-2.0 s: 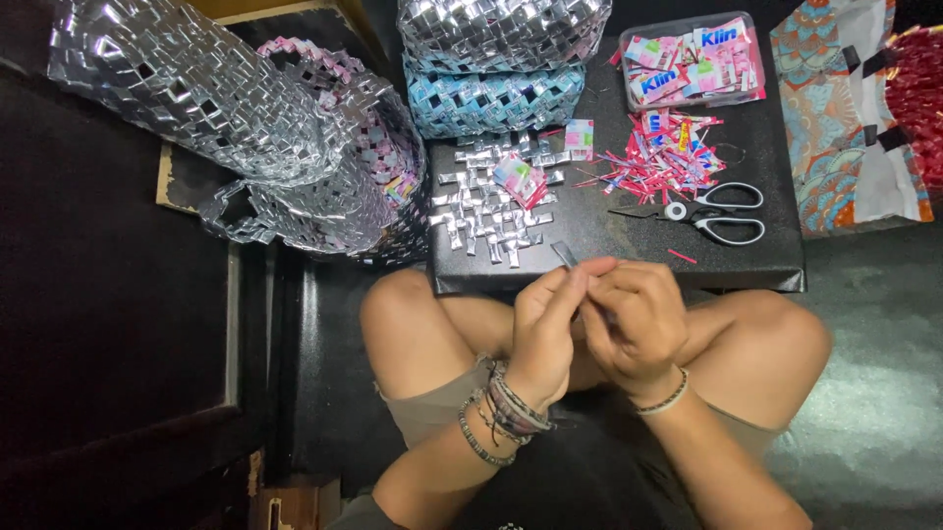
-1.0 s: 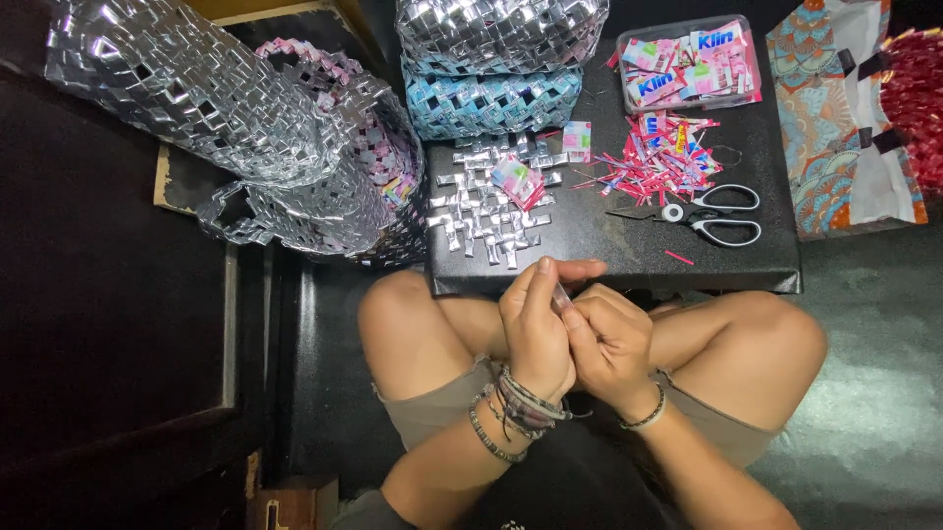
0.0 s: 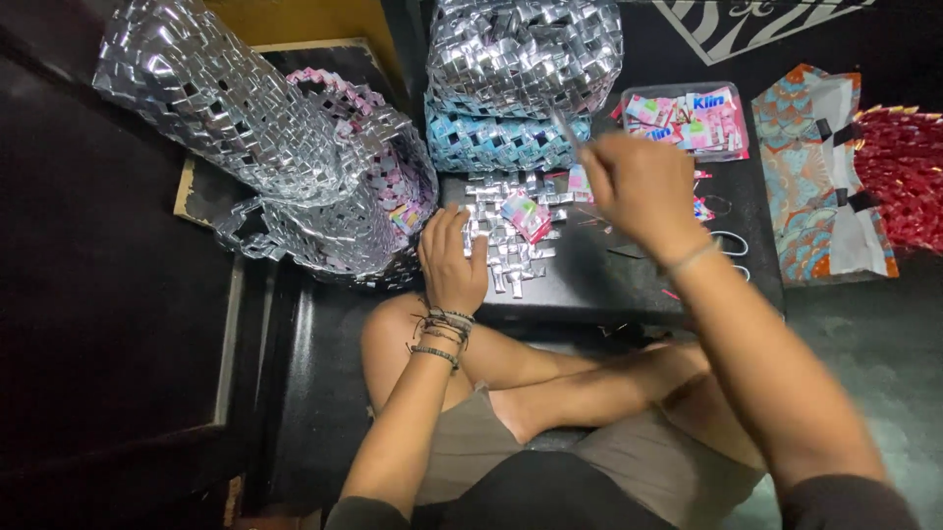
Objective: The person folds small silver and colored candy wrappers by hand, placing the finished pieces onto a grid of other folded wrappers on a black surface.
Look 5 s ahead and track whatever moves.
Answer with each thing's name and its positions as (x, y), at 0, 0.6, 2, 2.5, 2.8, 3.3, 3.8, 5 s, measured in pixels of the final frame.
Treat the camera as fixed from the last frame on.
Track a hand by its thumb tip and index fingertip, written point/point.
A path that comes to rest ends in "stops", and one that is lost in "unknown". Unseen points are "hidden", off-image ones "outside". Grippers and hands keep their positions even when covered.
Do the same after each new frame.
pink and green wrapper with silver backing: (525, 213) (525, 213) (525, 213) (525, 213) (525, 205) (523, 200) (557, 202) (579, 265)
left hand: (484, 233)/(469, 211) (477, 230)/(467, 213) (506, 251)/(479, 228) (505, 249)/(482, 231) (501, 243)/(483, 235) (494, 238)/(482, 229) (494, 242)/(481, 235) (571, 257)/(561, 290)
right hand: (591, 161)/(597, 165) (587, 22)/(595, 19) (533, 238)/(554, 235) (533, 231)/(550, 224) (532, 214)/(522, 190) (526, 212)/(527, 205) (550, 210)/(544, 202) (582, 267)/(574, 293)

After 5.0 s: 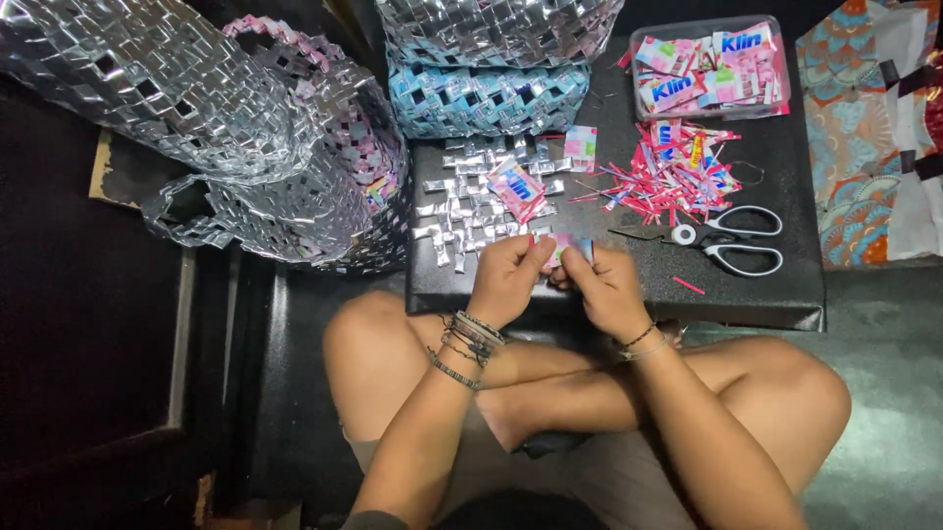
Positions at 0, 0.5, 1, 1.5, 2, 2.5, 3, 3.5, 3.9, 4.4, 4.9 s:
left hand: (551, 240)/(540, 277) (550, 250)/(539, 275) (554, 258)/(546, 289) (540, 245)/(543, 259) (550, 253)/(558, 257) (559, 264)/(560, 253) (525, 256)/(558, 235) (544, 249)/(533, 219) (539, 246)/(542, 230) (550, 248)/(559, 255) (546, 246)/(555, 253)
right hand: (565, 251)/(556, 281) (566, 250)/(559, 290) (581, 247)/(579, 229) (573, 252)/(566, 266) (555, 267)/(551, 275) (556, 275)/(552, 277) (589, 259)/(550, 270) (561, 279)/(557, 276) (540, 282)/(559, 264) (567, 250)/(588, 216) (563, 254)/(569, 251)

